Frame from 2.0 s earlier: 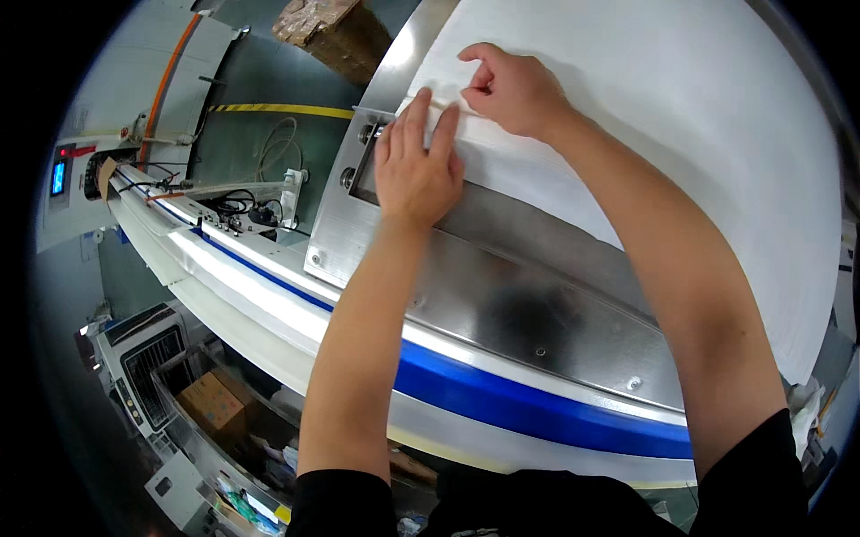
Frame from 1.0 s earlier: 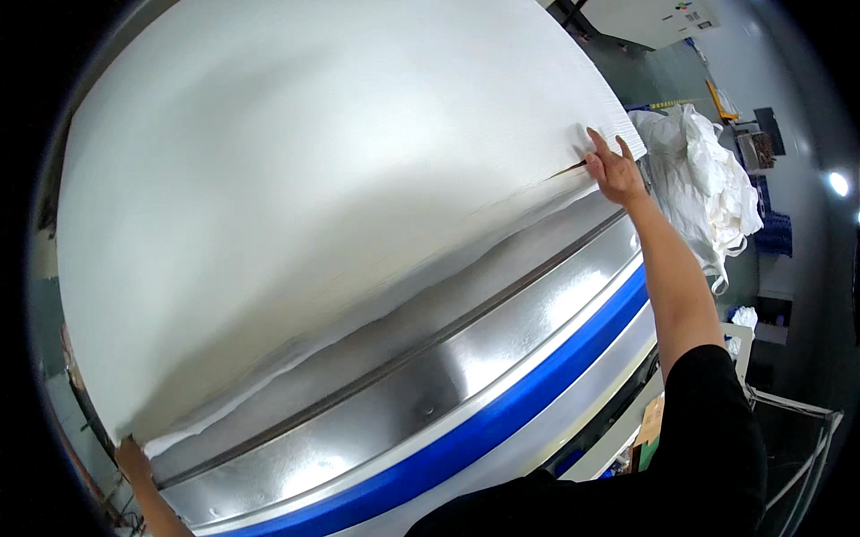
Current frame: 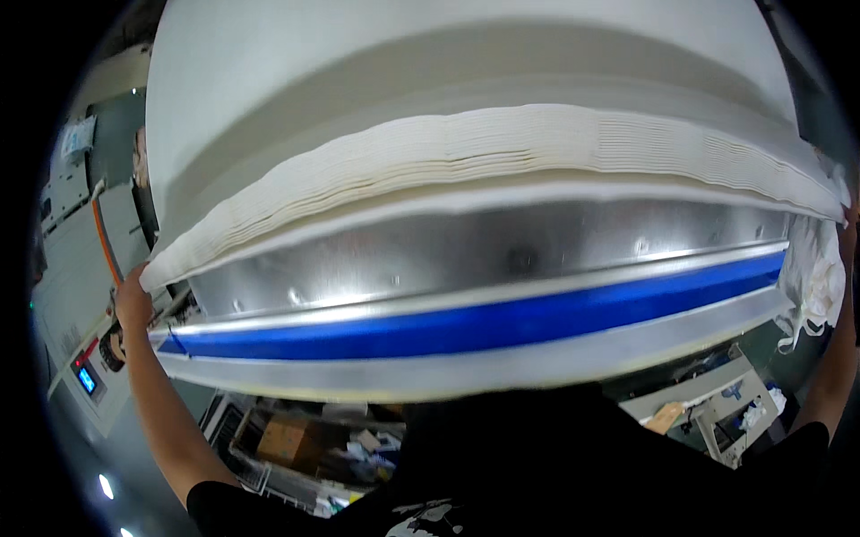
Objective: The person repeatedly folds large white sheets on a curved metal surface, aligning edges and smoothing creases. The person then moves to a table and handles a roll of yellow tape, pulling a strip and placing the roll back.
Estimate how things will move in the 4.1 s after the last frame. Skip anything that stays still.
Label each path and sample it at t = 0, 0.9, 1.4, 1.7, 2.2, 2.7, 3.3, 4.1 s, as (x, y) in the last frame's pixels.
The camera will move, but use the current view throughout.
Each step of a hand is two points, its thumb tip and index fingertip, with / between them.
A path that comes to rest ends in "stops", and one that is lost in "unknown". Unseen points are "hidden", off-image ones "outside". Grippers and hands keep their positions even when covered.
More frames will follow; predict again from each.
pleated white sheet bundle: (484, 154) (459, 345) (518, 316) (589, 317) (570, 338) (489, 330) (417, 343) (214, 392)
left hand: (141, 285)/(147, 264) (240, 357)/(238, 354) (290, 262)/(287, 249) (571, 305)/(588, 293) (622, 305)/(637, 295) (676, 307)/(662, 307) (459, 258)/(458, 242) (360, 306)/(354, 292)
right hand: (838, 217)/(845, 185) (781, 292)/(779, 268) (771, 307)/(770, 279) (768, 316)/(768, 280) (753, 313)/(750, 275) (715, 342)/(705, 294) (681, 292)/(684, 253) (476, 247)/(461, 212)

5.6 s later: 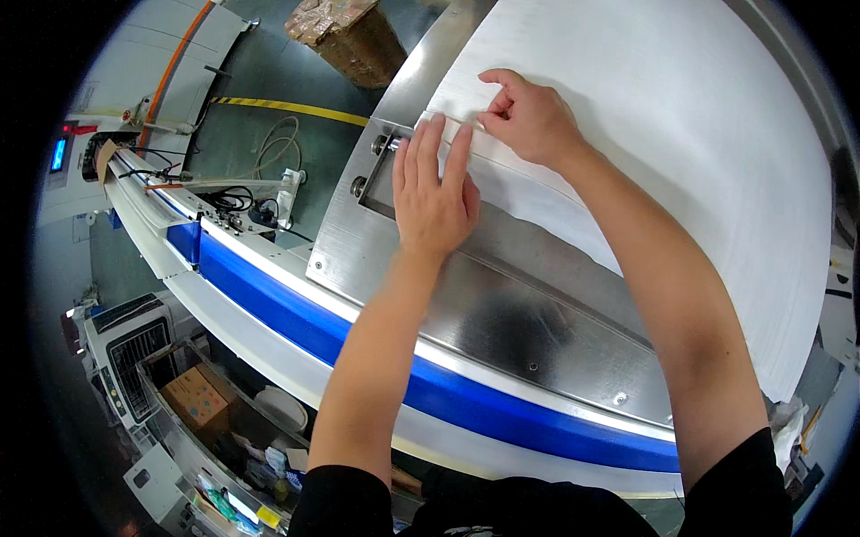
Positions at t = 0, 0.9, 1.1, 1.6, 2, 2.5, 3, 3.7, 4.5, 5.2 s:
pleated white sheet bundle: (551, 199) (665, 304) (679, 323) (665, 326) (720, 356) (600, 448) (560, 443) (633, 453) (596, 443) (596, 443)
left hand: (464, 179)/(468, 136) (372, 142)/(384, 131) (332, 125)/(330, 123) (297, 138)/(302, 125) (302, 119)/(324, 107) (268, 327)/(271, 324) (298, 319)/(288, 312) (659, 445)/(669, 438) (632, 331)/(629, 313) (523, 251)/(516, 225)
right hand: (487, 118)/(486, 86) (759, 362)/(772, 350) (773, 378)/(781, 367) (771, 402)/(789, 383) (791, 422)/(805, 407) (737, 480)/(748, 455) (724, 482)/(730, 465) (707, 487)/(712, 463) (701, 457)/(718, 432) (555, 186)/(552, 139)

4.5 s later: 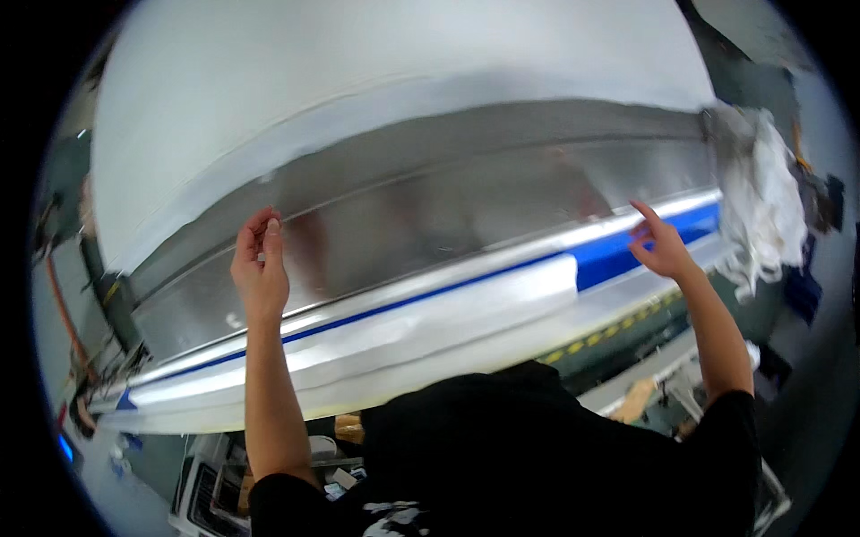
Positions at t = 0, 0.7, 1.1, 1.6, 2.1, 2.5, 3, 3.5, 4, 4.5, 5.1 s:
pleated white sheet bundle: hidden hidden (175, 212) (170, 215) (233, 188) (376, 126) (473, 125) (393, 109) (418, 279) (431, 336) (437, 328)
left hand: (275, 224)/(272, 210) (199, 248)/(184, 240) (199, 249)/(183, 241) (148, 246)/(126, 231) (151, 277)/(140, 255) (133, 273)/(131, 252) (120, 284)/(118, 272) (106, 282)/(110, 268) (141, 377)/(144, 366) (195, 399)/(196, 397) (185, 324)/(178, 312)
right hand: (634, 247)/(632, 202) (152, 217)/(136, 198) (129, 213)/(117, 197) (129, 211)/(117, 198) (208, 189)/(198, 155) (593, 74)/(601, 48) (700, 115)/(702, 86) (738, 125)/(736, 96) (755, 214)/(750, 181) (728, 251)/(721, 227) (724, 258)/(720, 235)

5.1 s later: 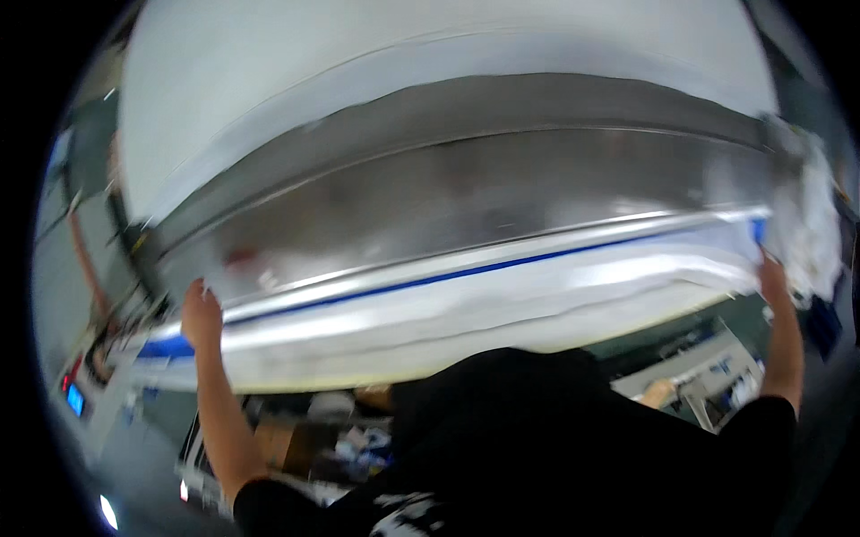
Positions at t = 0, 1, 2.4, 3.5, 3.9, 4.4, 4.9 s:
pleated white sheet bundle: (470, 302) (471, 293) (225, 353) (225, 353) (225, 353) hidden hidden
pleated white sheet bundle: hidden hidden hidden (236, 136) (267, 151) (407, 95) (524, 111)
left hand: (210, 285)/(203, 273) (671, 265)/(666, 257) (240, 196)/(222, 187) (164, 201)/(146, 191) (171, 221)/(157, 208) (156, 227)/(155, 207) (141, 241)/(138, 227)
right hand: (759, 272)/(758, 248) (725, 291)/(710, 248) (205, 168)/(186, 148) (155, 159)/(142, 144) (169, 185)/(157, 163) (632, 55)/(641, 28) (752, 119)/(754, 91)

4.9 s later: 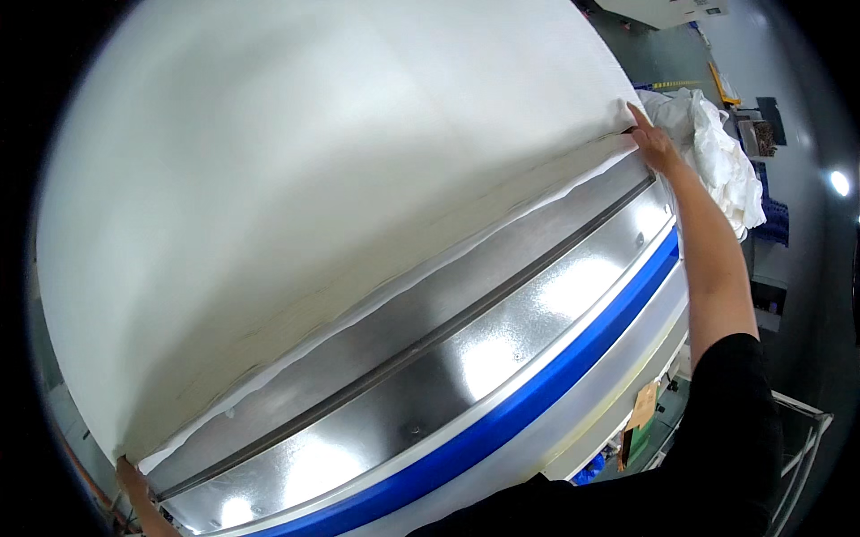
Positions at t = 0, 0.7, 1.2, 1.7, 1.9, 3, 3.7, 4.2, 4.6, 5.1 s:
pleated white sheet bundle: (390, 275) (315, 395) (426, 478) (406, 489) (410, 456) (427, 477) (381, 515) outside outside outside
left hand: (126, 469)/(117, 457) (121, 511)/(114, 498) outside outside outside (576, 364)/(569, 356) (356, 455)/(356, 438) (405, 492)/(393, 477) (334, 517)/(327, 506) (320, 532)/(315, 526)
right hand: (626, 139)/(618, 106) (697, 142)/(693, 106) (695, 247)/(679, 224) (679, 256)/(666, 239) (684, 258)/(671, 242) (652, 348)/(624, 321) (581, 347)/(566, 315) (440, 452)/(428, 412) (363, 507)/(337, 478) (323, 511)/(305, 485)

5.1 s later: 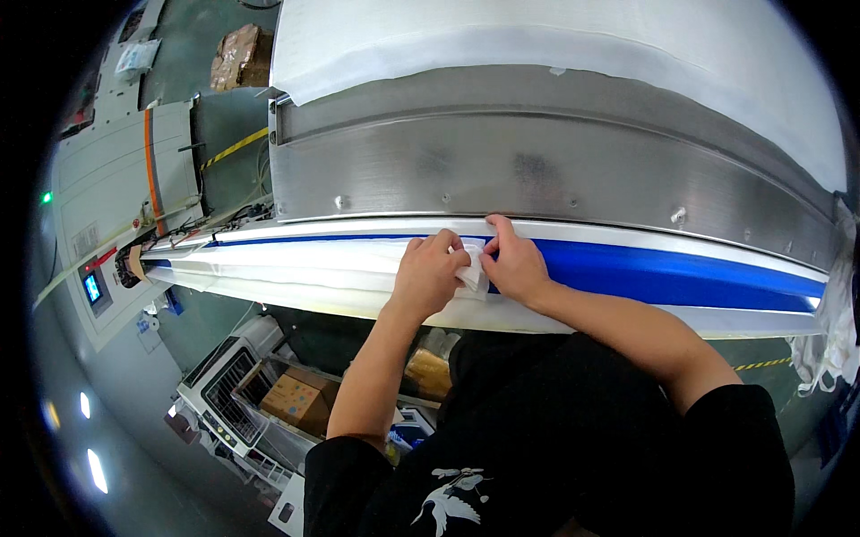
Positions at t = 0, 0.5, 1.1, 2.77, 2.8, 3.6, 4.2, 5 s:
pleated white sheet bundle: (302, 264) (305, 267) (309, 271) (286, 245) (292, 244) (326, 240) (330, 247) (325, 258)
left hand: (457, 280)/(463, 267) (450, 276)/(463, 261) (470, 297)/(486, 281) (410, 261)/(420, 250) (424, 265)/(435, 253) (455, 275)/(470, 241) (484, 283)/(494, 262) (495, 303)/(511, 290)
right hand: (485, 259)/(491, 223) (480, 276)/(476, 243) (466, 232)/(443, 249) (467, 287)/(469, 225) (468, 291)/(471, 226) (506, 288)/(511, 220) (506, 296)/(507, 228) (465, 219)/(432, 249)

